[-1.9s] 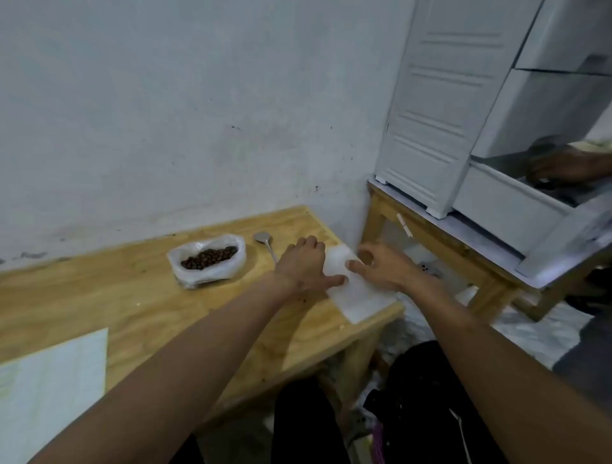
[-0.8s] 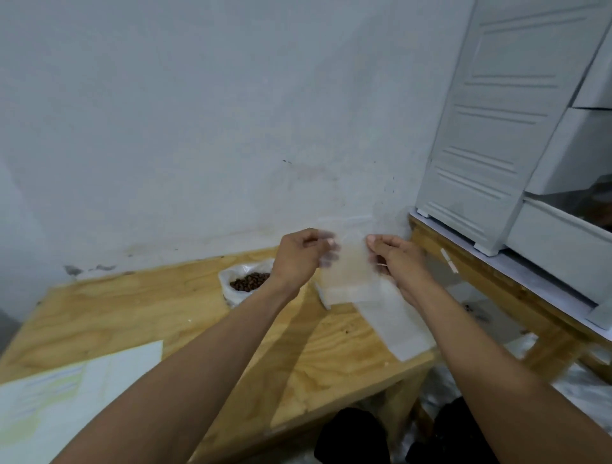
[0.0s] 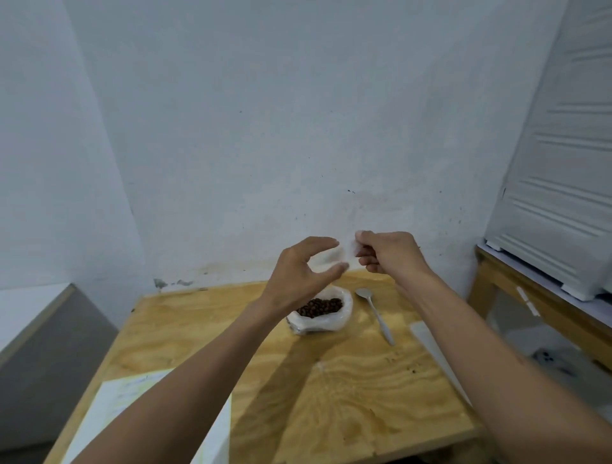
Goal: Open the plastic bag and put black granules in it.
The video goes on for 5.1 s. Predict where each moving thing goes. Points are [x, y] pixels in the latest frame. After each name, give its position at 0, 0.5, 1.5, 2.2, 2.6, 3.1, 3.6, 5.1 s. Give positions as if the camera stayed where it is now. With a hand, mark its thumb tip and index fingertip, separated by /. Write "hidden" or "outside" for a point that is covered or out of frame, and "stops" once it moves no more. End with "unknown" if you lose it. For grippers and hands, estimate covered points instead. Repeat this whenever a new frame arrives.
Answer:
translucent plastic zip bag: [337, 260] [345, 271] [323, 272] [322, 279] [298, 286] [282, 297] [279, 302] [264, 318]
metal spoon: [375, 313] [375, 313] [375, 313] [375, 313] [375, 313] [375, 313] [375, 313] [352, 297]
left hand: [344, 263]/[337, 244] [342, 257]/[343, 261] [336, 314]/[336, 227] [341, 309]/[331, 254] [327, 308]/[314, 254] [314, 305]/[303, 272] [314, 295]/[297, 260] [298, 316]/[275, 275]
right hand: [358, 236]/[356, 251] [347, 235]/[349, 258] [343, 268]/[349, 276] [332, 276]/[331, 277] [313, 285]/[309, 278] [300, 289]/[289, 278] [344, 269]/[342, 265] [366, 287]/[359, 306]

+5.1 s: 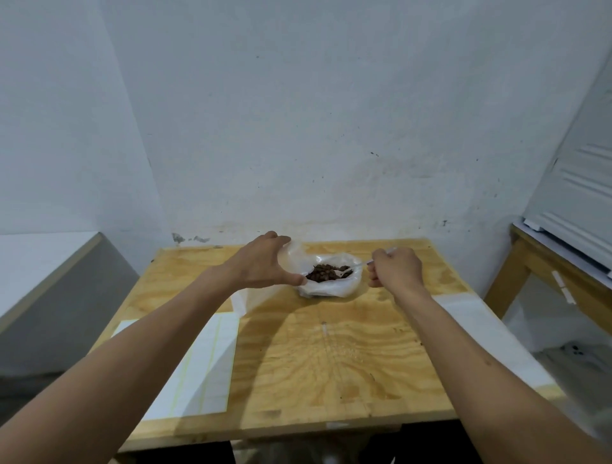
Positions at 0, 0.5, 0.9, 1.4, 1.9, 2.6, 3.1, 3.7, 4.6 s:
translucent plastic zip bag: [273, 277] [270, 281] [261, 279] [255, 275] [254, 282] [248, 283] [244, 283] [227, 280] [267, 255]
metal spoon: [363, 264] [355, 234] [347, 230] [352, 261] [310, 221] [342, 266] [335, 238] [304, 220] [329, 294]
left hand: [306, 278]/[287, 236] [311, 274]/[295, 253] [302, 267]/[277, 263] [295, 262]/[273, 256] [295, 267]/[278, 256] [288, 268]/[269, 256] [285, 268]/[262, 265] [271, 259]/[244, 260] [294, 212]/[255, 223]
right hand: [380, 256]/[371, 274] [381, 223]/[373, 236] [374, 208]/[379, 236] [377, 254]/[368, 265] [344, 204]/[339, 226] [362, 255]/[359, 276] [366, 228]/[356, 242] [330, 204]/[326, 226] [355, 290]/[331, 286]

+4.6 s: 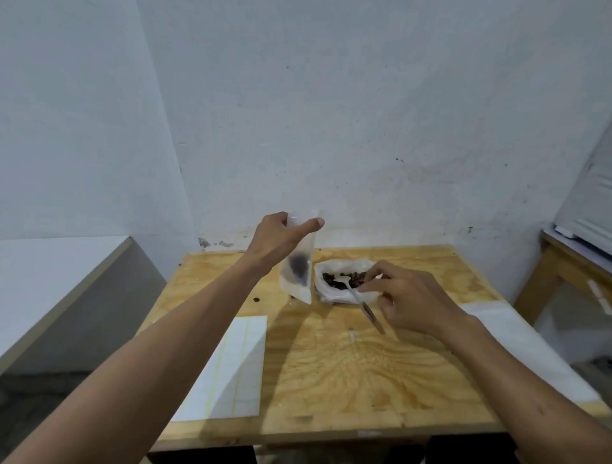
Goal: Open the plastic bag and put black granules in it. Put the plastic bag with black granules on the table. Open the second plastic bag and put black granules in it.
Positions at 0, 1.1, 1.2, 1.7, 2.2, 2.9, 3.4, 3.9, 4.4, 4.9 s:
translucent plastic zip bag: [299, 260] [308, 278] [307, 280] [273, 265] [229, 262] [225, 271] stops
translucent plastic zip bag: [526, 348] [526, 348] [526, 348] [526, 348] [526, 348] [526, 348] [526, 348] [526, 348] outside outside
left hand: [323, 218]/[285, 228] [313, 224]/[312, 230] [312, 228]/[312, 234] [275, 219]/[274, 220] [225, 259]/[205, 254] [212, 280]/[212, 283] [247, 234]/[245, 230] [430, 266]/[416, 257] [494, 348]/[454, 326] [476, 299]/[455, 294]
right hand: [383, 296]/[360, 292] [321, 228]/[326, 237] [322, 231]/[329, 247] [310, 229]/[317, 242] [251, 262]/[257, 265] [228, 282]/[235, 264] [275, 230]/[283, 208] [469, 275]/[480, 263] [522, 341]/[567, 359] [537, 315]/[539, 326]

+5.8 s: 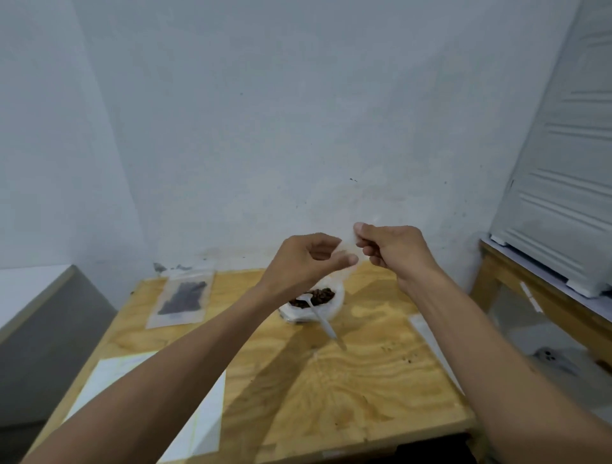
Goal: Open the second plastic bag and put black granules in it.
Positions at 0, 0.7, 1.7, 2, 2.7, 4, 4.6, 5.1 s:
translucent plastic zip bag: [342, 258] [329, 260] [309, 274] [301, 274] [300, 272] [255, 290] [256, 295] [254, 299]
metal spoon: [321, 318] [321, 318] [321, 318] [321, 318] [321, 318] [331, 280] [347, 280] [317, 250]
left hand: [354, 256]/[344, 247] [318, 233]/[310, 258] [329, 306]/[319, 250] [323, 307]/[316, 249] [323, 298]/[312, 250] [283, 305]/[267, 264] [289, 298]/[269, 261] [289, 293]/[273, 268]
right hand: [356, 225]/[357, 240] [345, 251]/[353, 262] [325, 273]/[323, 274] [306, 279]/[305, 274] [298, 284]/[298, 274] [338, 274]/[336, 277] [367, 275]/[362, 284] [336, 240]/[332, 253]

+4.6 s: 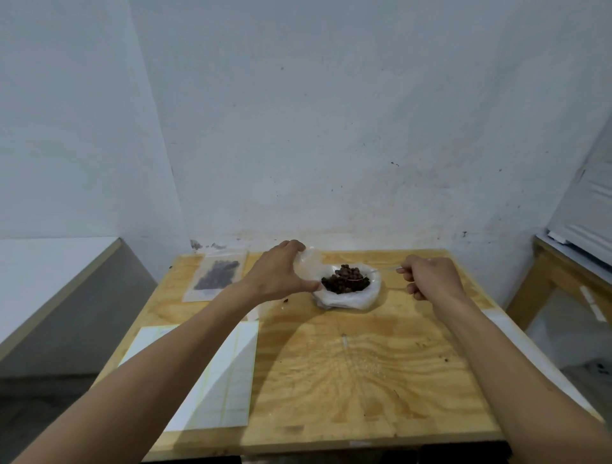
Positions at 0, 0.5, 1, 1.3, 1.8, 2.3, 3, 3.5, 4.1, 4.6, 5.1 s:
translucent plastic zip bag: [287, 278] [284, 282] [290, 282] [284, 284] [288, 283] [286, 285] [279, 281] [272, 277] [287, 269] [325, 257] [332, 274]
metal spoon: [382, 270] [354, 237] [377, 277] [378, 279] [367, 246] [383, 265] [377, 261] [346, 223] [362, 301] [364, 307] [364, 307]
left hand: [321, 283]/[302, 245] [322, 279]/[306, 253] [324, 288]/[308, 250] [319, 283]/[303, 245] [326, 281]/[312, 246] [319, 290]/[305, 250] [317, 273]/[299, 241] [309, 270]/[294, 245] [322, 234]/[289, 239] [341, 196]/[324, 226] [330, 225]/[335, 229]
right hand: [405, 266]/[399, 275] [375, 227]/[370, 241] [394, 266]/[392, 286] [396, 275]/[390, 287] [387, 239]/[381, 252] [400, 250]/[401, 268] [402, 255]/[395, 265] [363, 211]/[357, 226] [377, 313]/[371, 310] [320, 273]/[318, 266] [351, 226]/[355, 223]

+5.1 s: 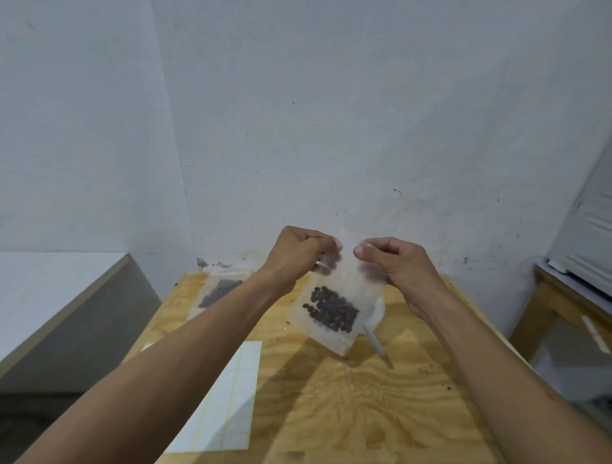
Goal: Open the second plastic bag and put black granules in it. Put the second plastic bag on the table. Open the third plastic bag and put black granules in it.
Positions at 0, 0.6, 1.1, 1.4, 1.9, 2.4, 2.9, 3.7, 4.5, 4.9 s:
translucent plastic zip bag: [337, 297] [312, 297] [296, 281] [277, 273] [219, 278] [216, 287] [224, 293] stops
translucent plastic zip bag: [500, 364] [500, 364] [500, 364] [500, 364] [500, 364] [500, 364] [500, 364] [579, 406] [591, 358] [573, 264]
left hand: [335, 248]/[340, 252] [318, 244]/[321, 254] [292, 233]/[295, 241] [272, 245]/[259, 258] [217, 280]/[205, 274] [211, 290]/[203, 291] [253, 257]/[249, 248] [486, 374]/[456, 331] [482, 313]/[451, 300] [407, 237]/[411, 235]
right hand: [355, 250]/[359, 247] [331, 253]/[336, 269] [335, 252]/[343, 262] [295, 276]/[290, 281] [233, 277]/[248, 278] [229, 287]/[237, 293] [287, 250]/[298, 240] [512, 372]/[542, 396] [527, 329]/[529, 342] [470, 237]/[459, 265]

